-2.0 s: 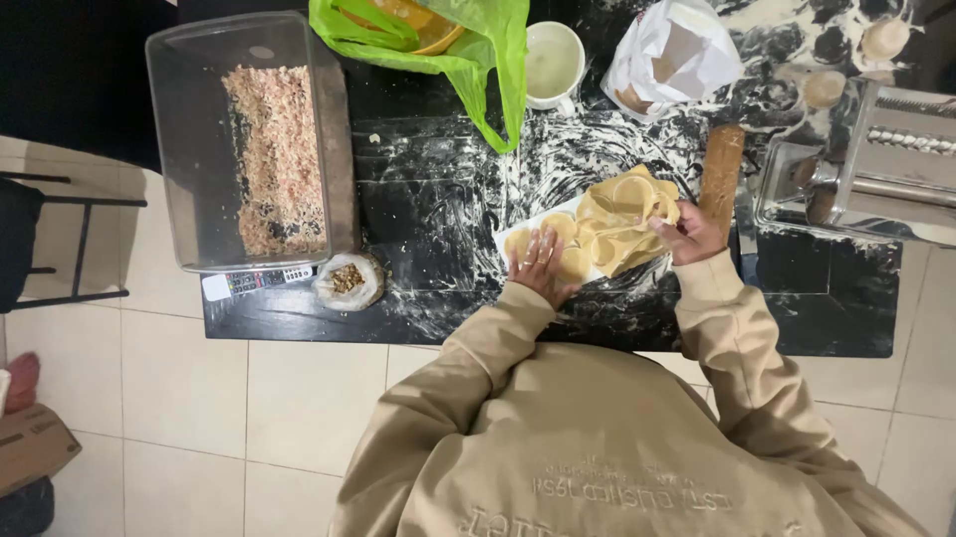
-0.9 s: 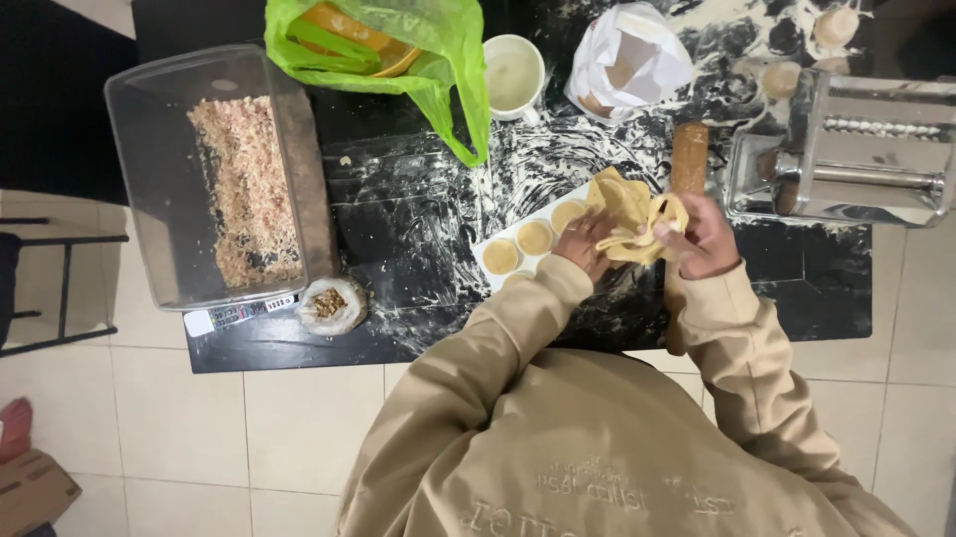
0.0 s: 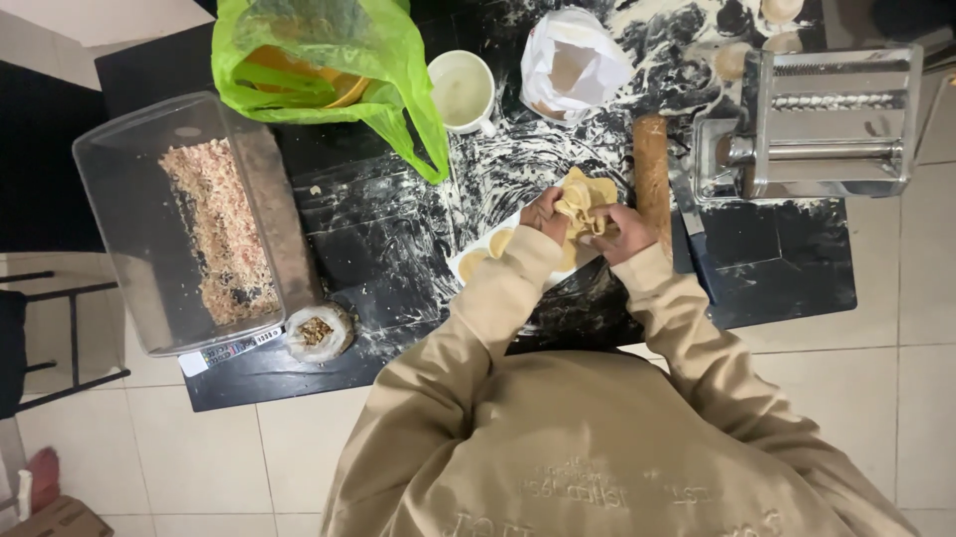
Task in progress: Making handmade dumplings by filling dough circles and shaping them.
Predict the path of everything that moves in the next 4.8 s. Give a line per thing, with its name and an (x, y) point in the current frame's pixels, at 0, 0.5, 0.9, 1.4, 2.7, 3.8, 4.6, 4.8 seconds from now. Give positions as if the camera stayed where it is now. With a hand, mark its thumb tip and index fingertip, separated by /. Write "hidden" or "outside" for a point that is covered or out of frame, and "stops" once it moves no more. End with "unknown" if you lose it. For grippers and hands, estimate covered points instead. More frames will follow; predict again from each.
yellow dough trimmings: (587, 206) (574, 201) (573, 193) (571, 182) (462, 210) (456, 213) (342, 270) (313, 286)
left hand: (570, 204)/(567, 193) (556, 196)/(561, 190) (554, 187)/(562, 176) (549, 175)/(558, 164) (459, 196)/(459, 207) (405, 204)/(431, 186) (306, 384)/(272, 301) (232, 388)/(197, 321)
right hand: (585, 240)/(592, 212) (622, 220)/(628, 195) (595, 220)/(594, 203) (608, 195)/(611, 177) (486, 230)/(475, 230) (438, 223)/(442, 164) (326, 233)/(330, 263) (302, 234)/(303, 270)

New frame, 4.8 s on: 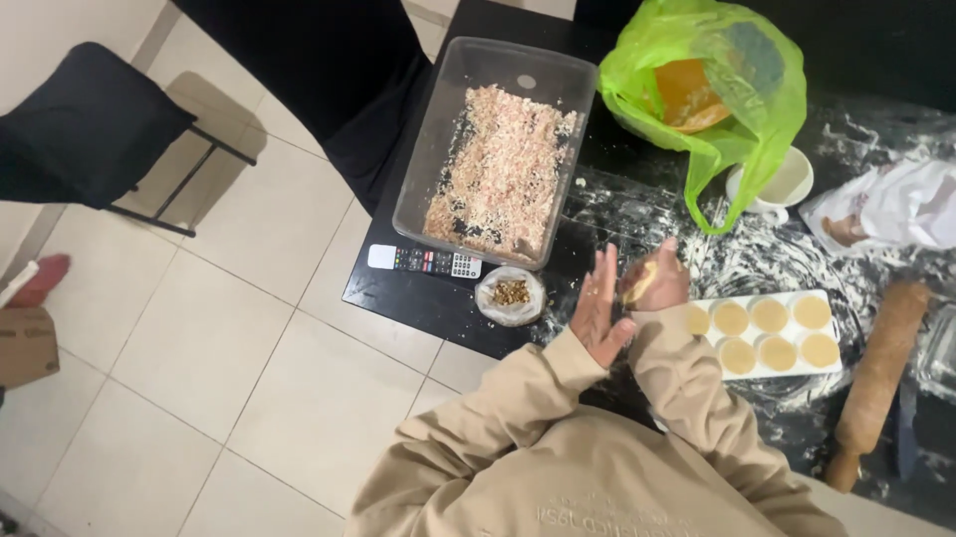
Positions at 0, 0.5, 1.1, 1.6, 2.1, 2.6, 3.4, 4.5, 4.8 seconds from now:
yellow dough trimmings: (642, 282) (591, 264) (583, 234) (598, 242) (588, 257) (570, 270) (579, 261) hidden hidden
left hand: (631, 330)/(606, 255) (592, 263)/(574, 228) (585, 202)/(589, 217) (592, 228)/(603, 240) (584, 230)/(574, 208) (550, 211)/(611, 214) (560, 187)/(597, 219) (589, 240)/(566, 255) (592, 235)/(565, 232)
right hand: (677, 240)/(644, 265) (629, 252)/(580, 245) (601, 260)/(606, 240) (597, 237)/(616, 217) (573, 226)/(586, 243) (548, 251)/(576, 193) (580, 272)/(586, 247) (675, 341)/(702, 329) (783, 411)/(807, 410)

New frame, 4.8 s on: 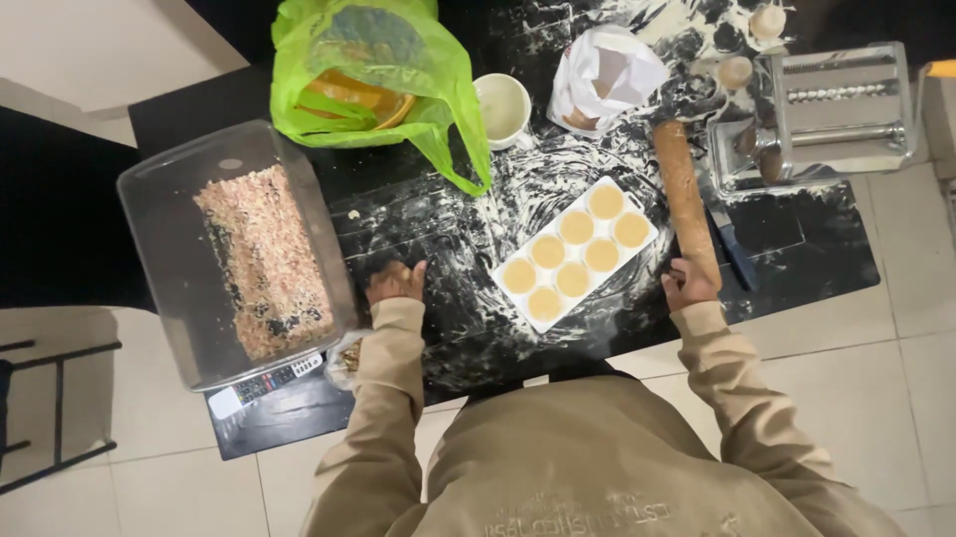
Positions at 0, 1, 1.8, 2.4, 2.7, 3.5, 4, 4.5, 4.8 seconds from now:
white eight-cup dumpling mold: (575, 254) (623, 293) (598, 275) (584, 280) (573, 293) (604, 269) (619, 257) (607, 256) (619, 254)
wooden rolling pin: (687, 216) (687, 216) (716, 205) (531, 225) (443, 241) (477, 220) stops
left hand: (424, 264)/(404, 275) (550, 348)/(543, 337) (515, 314)/(521, 303) (513, 323)/(514, 311) (517, 329)/(515, 316) (524, 300)/(523, 288) (532, 282)/(522, 279) (533, 264)/(520, 276) (537, 263)/(531, 270)
right hand: (662, 274)/(675, 259) (704, 264)/(692, 244) (704, 264)/(729, 224) (580, 247)/(556, 216) (479, 247)/(456, 228) (706, 264)/(697, 236) (692, 245)/(699, 237) (684, 224)/(695, 221) (698, 232)/(708, 233)

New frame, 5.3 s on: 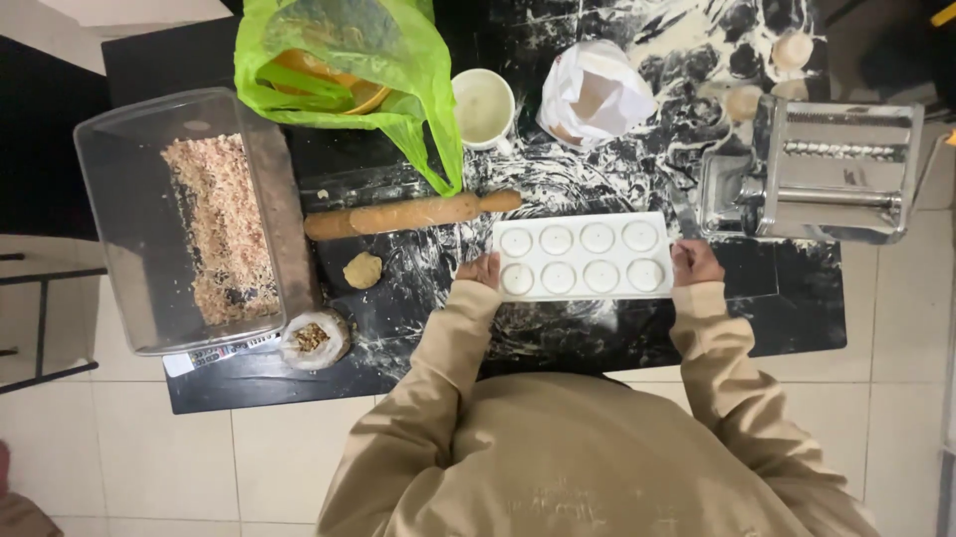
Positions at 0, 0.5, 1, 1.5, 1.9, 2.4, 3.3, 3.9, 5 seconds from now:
white eight-cup dumpling mold: (581, 257) (583, 247) (587, 247) (582, 249) (587, 243) (594, 240) (585, 256) (593, 233) (587, 250)
left hand: (497, 257)/(492, 259) (497, 251)/(497, 257) (501, 254)/(498, 260) (496, 254)/(500, 251) (502, 246)/(503, 258) (505, 244)/(503, 247) (502, 251)/(499, 254) (502, 233)/(509, 222) (501, 249)/(498, 257)
right hand: (676, 247)/(681, 244) (674, 253)/(685, 239) (680, 255)/(688, 238) (673, 247)/(680, 229) (681, 250)/(687, 234) (684, 253)/(696, 235) (675, 250)/(680, 238) (684, 220)/(680, 218) (679, 267)/(679, 251)

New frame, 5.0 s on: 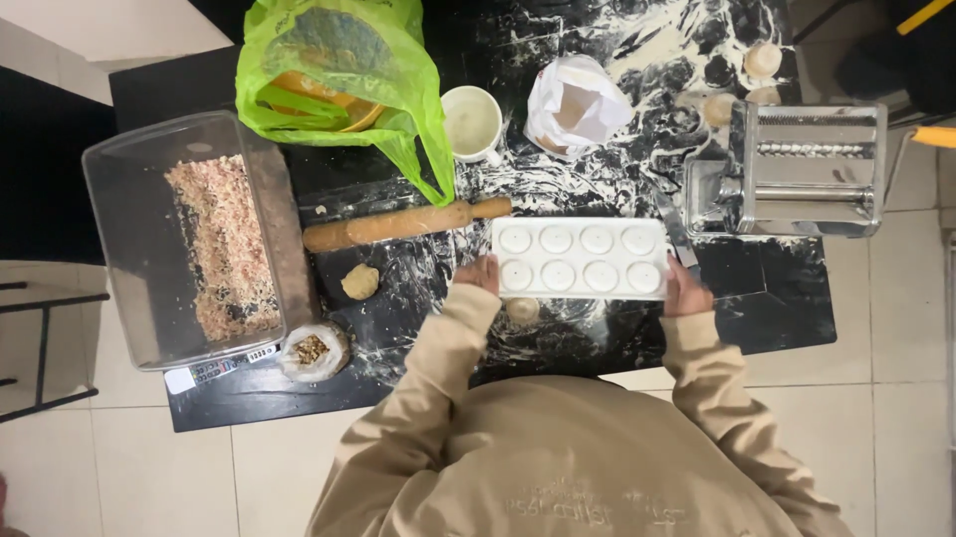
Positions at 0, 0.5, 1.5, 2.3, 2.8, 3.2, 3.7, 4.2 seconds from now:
white eight-cup dumpling mold: (580, 258) (577, 270) (501, 258) (558, 336) (522, 309) (479, 281) (489, 237) (478, 256)
left hand: (494, 258)/(491, 266) (494, 260)/(493, 263) (403, 263)/(411, 253) (456, 306)/(459, 302) (406, 298)/(429, 287) (383, 297)/(394, 282) (409, 268)/(411, 236) (440, 275)/(436, 250)
right hand: (671, 273)/(671, 257) (663, 281)/(664, 259) (589, 300)/(611, 267) (622, 335)/(627, 323) (589, 302)/(594, 278) (560, 284)/(558, 243) (572, 252)/(577, 233) (689, 287)/(711, 273)

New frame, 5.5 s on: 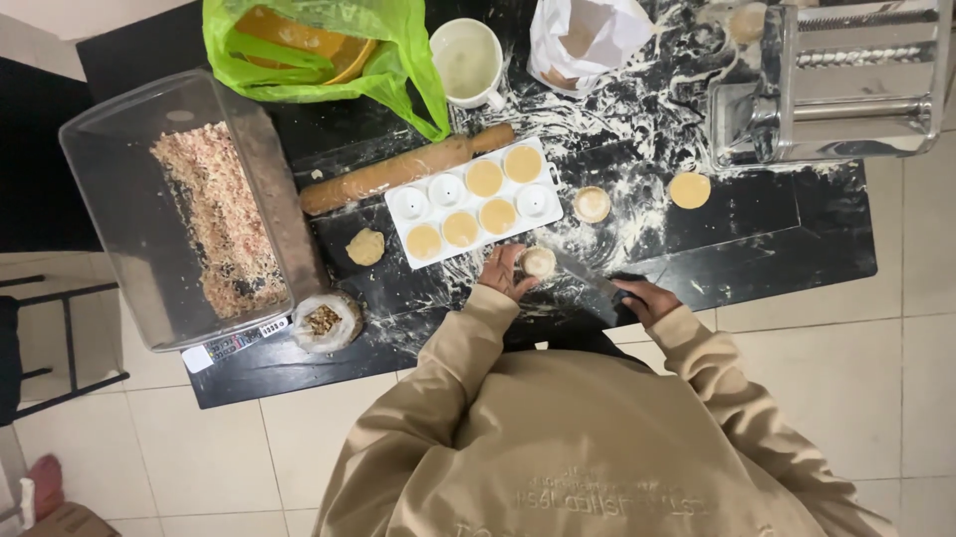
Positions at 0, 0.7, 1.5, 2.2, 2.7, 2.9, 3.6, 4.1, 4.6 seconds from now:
blue-handled knife: (595, 279) (607, 289) (664, 276) stops
round dumpling: (538, 263) (537, 274) (569, 267) (605, 263) (645, 256) (642, 248) (615, 236) (587, 248) (597, 248)
left hand: (538, 281)/(521, 245) (543, 296)/(543, 260) (569, 281)/(566, 267) (589, 279)/(585, 261) (613, 271)/(607, 260) (613, 260)/(611, 248) (588, 236)/(590, 227) (535, 233)/(548, 214) (560, 252)/(568, 240)
right hand: (625, 298)/(617, 278) (630, 313)/(625, 293) (593, 274)/(581, 248) (608, 266)/(589, 251) (633, 262)/(611, 237) (647, 268)/(628, 247) (618, 257)/(614, 225) (578, 252)/(582, 236) (605, 242)/(606, 233)

